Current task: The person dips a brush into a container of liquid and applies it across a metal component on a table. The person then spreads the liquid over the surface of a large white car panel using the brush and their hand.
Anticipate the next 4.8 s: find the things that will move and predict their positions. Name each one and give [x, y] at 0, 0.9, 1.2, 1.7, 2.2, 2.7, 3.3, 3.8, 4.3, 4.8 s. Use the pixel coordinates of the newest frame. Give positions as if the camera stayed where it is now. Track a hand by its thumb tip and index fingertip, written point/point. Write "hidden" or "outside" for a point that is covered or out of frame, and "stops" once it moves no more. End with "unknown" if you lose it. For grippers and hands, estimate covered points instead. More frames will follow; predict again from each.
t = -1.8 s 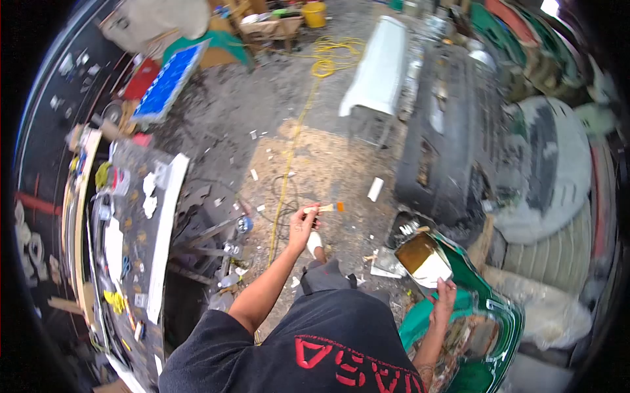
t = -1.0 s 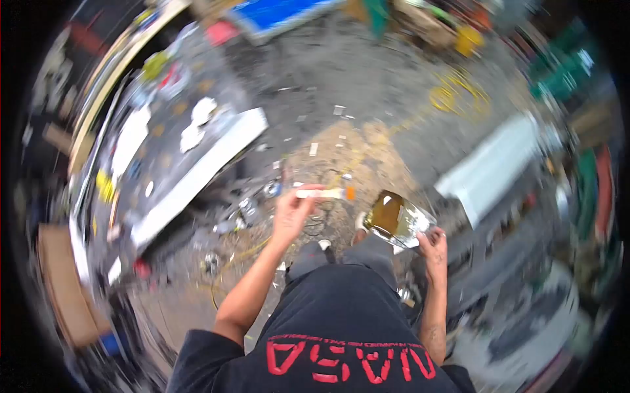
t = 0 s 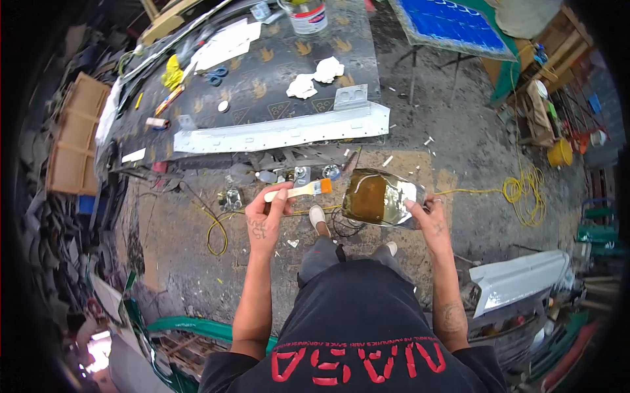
small paintbrush with orange bristles: [300, 191] [247, 141] [236, 139] [219, 131] [235, 126] [242, 126] [241, 128] [191, 131] [175, 132] [181, 125]
cut-open metal tin of brown liquid: [382, 198] [288, 128] [274, 126] [260, 125] [299, 126] [331, 121] [311, 117] [261, 120] [241, 119] [223, 121]
left hand: [283, 191]/[289, 185] [232, 140]/[242, 140] [220, 140]/[230, 139] [209, 132]/[216, 132] [237, 132]/[238, 125] [248, 134]/[248, 126] [245, 130]/[246, 126] [195, 138]/[196, 130] [173, 135]/[176, 132] [174, 127]/[179, 125]
right hand: [409, 203]/[420, 198] [306, 126]/[325, 124] [289, 122]/[308, 122] [272, 120]/[291, 123] [318, 122]/[334, 128] [356, 115]/[370, 120] [334, 106]/[347, 112] [272, 111]/[288, 117] [247, 110]/[264, 113] [227, 112]/[247, 112]

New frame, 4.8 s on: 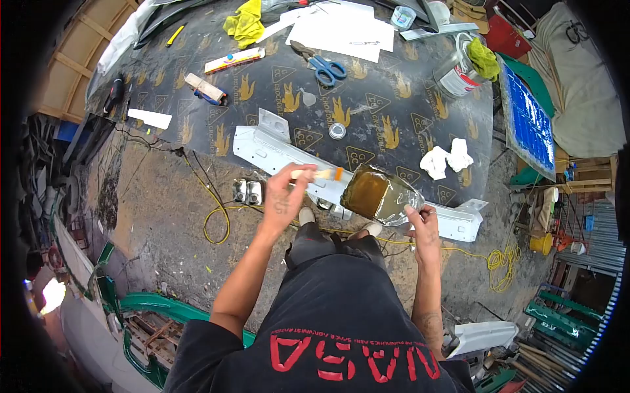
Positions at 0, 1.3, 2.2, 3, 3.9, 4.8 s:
small paintbrush with orange bristles: [319, 174] [324, 173] [267, 149] [271, 156] [284, 159] [268, 152]
cut-open metal tin of brown liquid: [381, 196] [425, 210] [426, 215] [421, 209] [400, 201] [391, 198]
left hand: [304, 171]/[309, 167] [319, 174]/[322, 168] [268, 154]/[269, 148] [275, 171]/[277, 159] [285, 176]/[292, 163] [264, 160]/[269, 151]
right hand: [410, 207]/[416, 205] [455, 231]/[450, 229] [456, 236]/[450, 231] [453, 232]/[447, 227] [435, 223]/[430, 218] [426, 220]/[423, 217]

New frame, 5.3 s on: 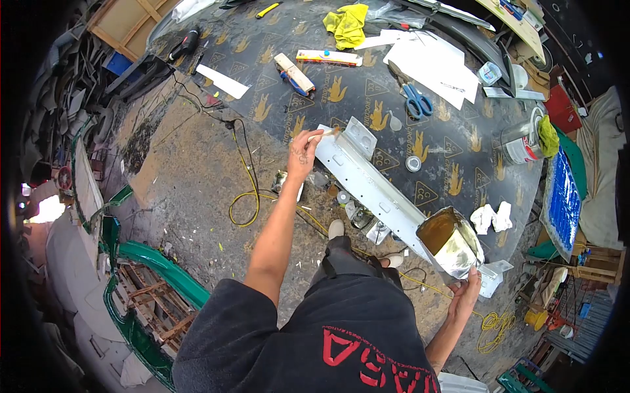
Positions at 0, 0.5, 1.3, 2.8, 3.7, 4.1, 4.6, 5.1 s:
small paintbrush with orange bristles: [323, 135] [336, 143] [353, 155] [437, 234] [467, 265] [457, 250] [491, 295] [458, 252]
cut-open metal tin of brown liquid: [450, 243] [449, 242] [449, 243] [479, 302] [491, 320] [490, 313] [495, 304] [500, 299]
left hand: [320, 139]/[323, 134] [334, 160]/[341, 149] [350, 174]/[357, 162] [433, 251]/[441, 242] [463, 269]/[469, 263] [456, 249]/[454, 246] [493, 294]/[491, 291] [457, 250]/[455, 246]
right hand: [475, 269]/[471, 264] [474, 268]/[471, 263] [474, 270]/[472, 265] [491, 326]/[487, 322] [501, 335]/[498, 330] [499, 330]/[497, 326] [503, 318]/[501, 314] [510, 313]/[506, 309]

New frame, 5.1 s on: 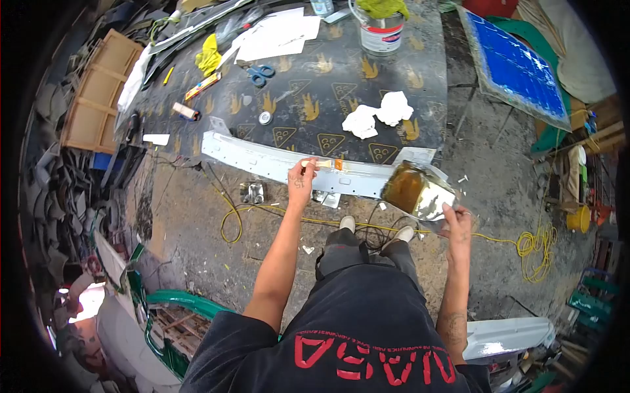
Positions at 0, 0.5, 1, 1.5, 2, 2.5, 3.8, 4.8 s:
small paintbrush with orange bristles: [324, 164] [363, 174] [271, 157] [278, 159] [364, 183] [338, 177] [397, 177] [467, 184]
cut-open metal tin of brown liquid: [419, 194] [451, 201] [463, 206] [467, 210] [484, 204] [494, 201] [489, 185] [482, 183]
left hand: [313, 161]/[317, 160] [364, 180]/[367, 171] [269, 157]/[272, 158] [274, 163]/[277, 159] [361, 192]/[363, 180] [338, 190]/[343, 179] [397, 189]/[399, 177] [464, 186]/[463, 180]
right hand: [444, 206]/[451, 206] [480, 219]/[481, 216] [491, 230]/[489, 229] [496, 232]/[492, 232] [512, 224]/[507, 222] [523, 217]/[516, 215] [519, 196]/[515, 197] [502, 184]/[503, 178]

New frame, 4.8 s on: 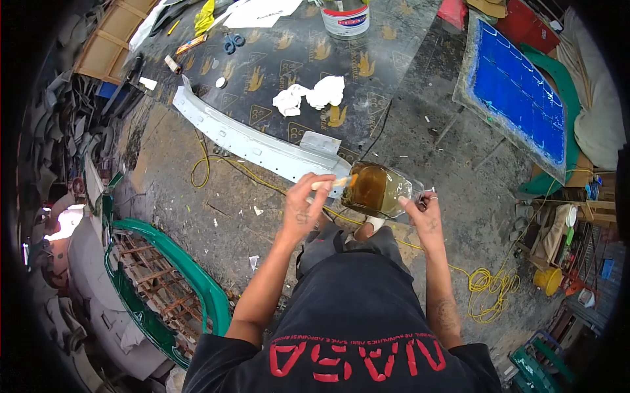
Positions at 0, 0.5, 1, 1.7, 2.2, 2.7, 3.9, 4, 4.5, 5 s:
small paintbrush with orange bristles: [336, 183] [310, 172] [279, 159] [281, 160] [290, 159] [304, 163] [320, 173] [294, 167] [318, 174] [282, 156]
cut-open metal tin of brown liquid: [380, 192] [367, 181] [379, 178] [399, 183] [401, 183] [407, 191] [409, 197] [408, 196] [394, 190] [396, 179]
left hand: [328, 184]/[333, 178] [298, 172]/[305, 168] [277, 166]/[277, 158] [278, 167]/[280, 161] [291, 167]/[293, 159] [296, 168]/[299, 163] [314, 182]/[316, 175] [293, 172]/[295, 166] [307, 189]/[314, 177] [281, 171]/[284, 161]
right hand: [403, 200]/[417, 195] [390, 191]/[406, 188] [406, 188]/[418, 187] [429, 195]/[435, 193] [431, 196]/[437, 195] [435, 205]/[440, 202] [438, 212]/[442, 210] [437, 211]/[441, 209] [422, 207]/[426, 206] [427, 194]/[431, 193]

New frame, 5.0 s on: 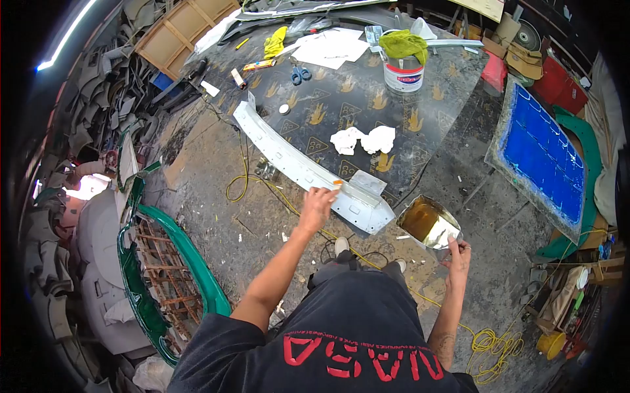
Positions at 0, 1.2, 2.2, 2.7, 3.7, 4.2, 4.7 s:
small paintbrush with orange bristles: [335, 187] [309, 180] [297, 164] [323, 186] [307, 176] [305, 174] [271, 151]
cut-open metal tin of brown liquid: [428, 223] [436, 233] [426, 230] [413, 235] [416, 235] [415, 229] [419, 236]
left hand: [331, 200]/[336, 191] [313, 184]/[315, 179] [290, 162]/[294, 160] [322, 193]/[327, 187] [300, 181]/[307, 177] [302, 187]/[311, 181] [265, 154]/[269, 150]
right hand: [452, 238]/[456, 240] [460, 246]/[461, 248] [448, 250]/[448, 257] [428, 261]/[431, 267] [431, 260]/[434, 266] [431, 254]/[432, 257] [431, 263]/[435, 263]

